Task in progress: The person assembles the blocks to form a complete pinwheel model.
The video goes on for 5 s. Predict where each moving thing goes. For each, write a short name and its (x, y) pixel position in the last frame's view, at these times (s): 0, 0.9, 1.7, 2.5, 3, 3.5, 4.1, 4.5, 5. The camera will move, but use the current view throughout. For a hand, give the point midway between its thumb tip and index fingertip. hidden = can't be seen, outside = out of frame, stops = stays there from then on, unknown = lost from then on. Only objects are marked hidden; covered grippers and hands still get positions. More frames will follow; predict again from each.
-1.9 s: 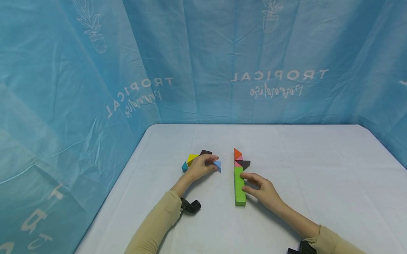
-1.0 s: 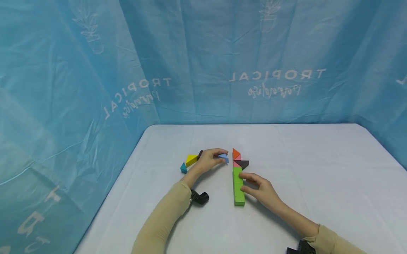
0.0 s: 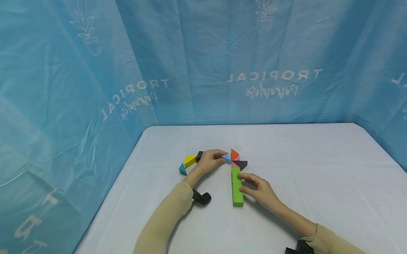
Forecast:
dark brown triangular block: (200, 155) (200, 155) (200, 155) (200, 155) (200, 155) (202, 155) (216, 156) (218, 160) (223, 160)
left hand: (222, 157) (225, 156) (198, 149) (194, 150) (198, 150) (197, 153) (211, 154) (214, 158) (218, 158)

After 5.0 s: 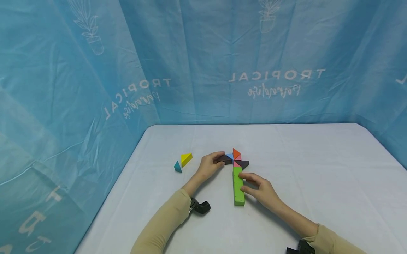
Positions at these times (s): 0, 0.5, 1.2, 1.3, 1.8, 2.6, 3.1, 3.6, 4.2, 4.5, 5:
teal triangular block: (177, 167) (177, 167) (177, 167) (177, 167) (177, 167) (179, 167) (179, 167) (180, 170) (177, 167) (195, 161) (220, 167)
left hand: (220, 157) (222, 157) (184, 156) (178, 155) (170, 161) (174, 166) (175, 164) (175, 166) (173, 166) (190, 161) (215, 166)

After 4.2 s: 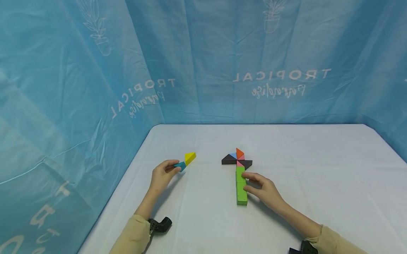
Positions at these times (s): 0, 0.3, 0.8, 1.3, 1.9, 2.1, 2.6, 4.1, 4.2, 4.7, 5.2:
teal triangular block: (181, 166) (198, 160) (223, 166) (217, 175) (216, 173) (217, 174) (216, 176) (230, 167) (230, 167) (232, 165) (233, 163)
left hand: (176, 164) (193, 159) (218, 165) (212, 172) (218, 172) (218, 173) (211, 174) (225, 166) (225, 166) (227, 165) (227, 162)

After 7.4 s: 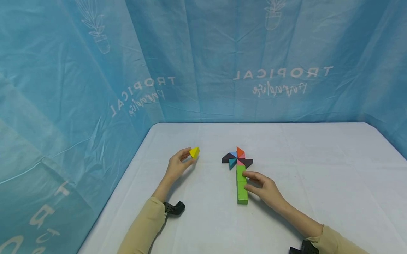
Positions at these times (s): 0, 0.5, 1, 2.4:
yellow triangular block: (195, 152) (217, 153) (231, 162) (231, 173)
left hand: (189, 154) (211, 155) (225, 163) (224, 172)

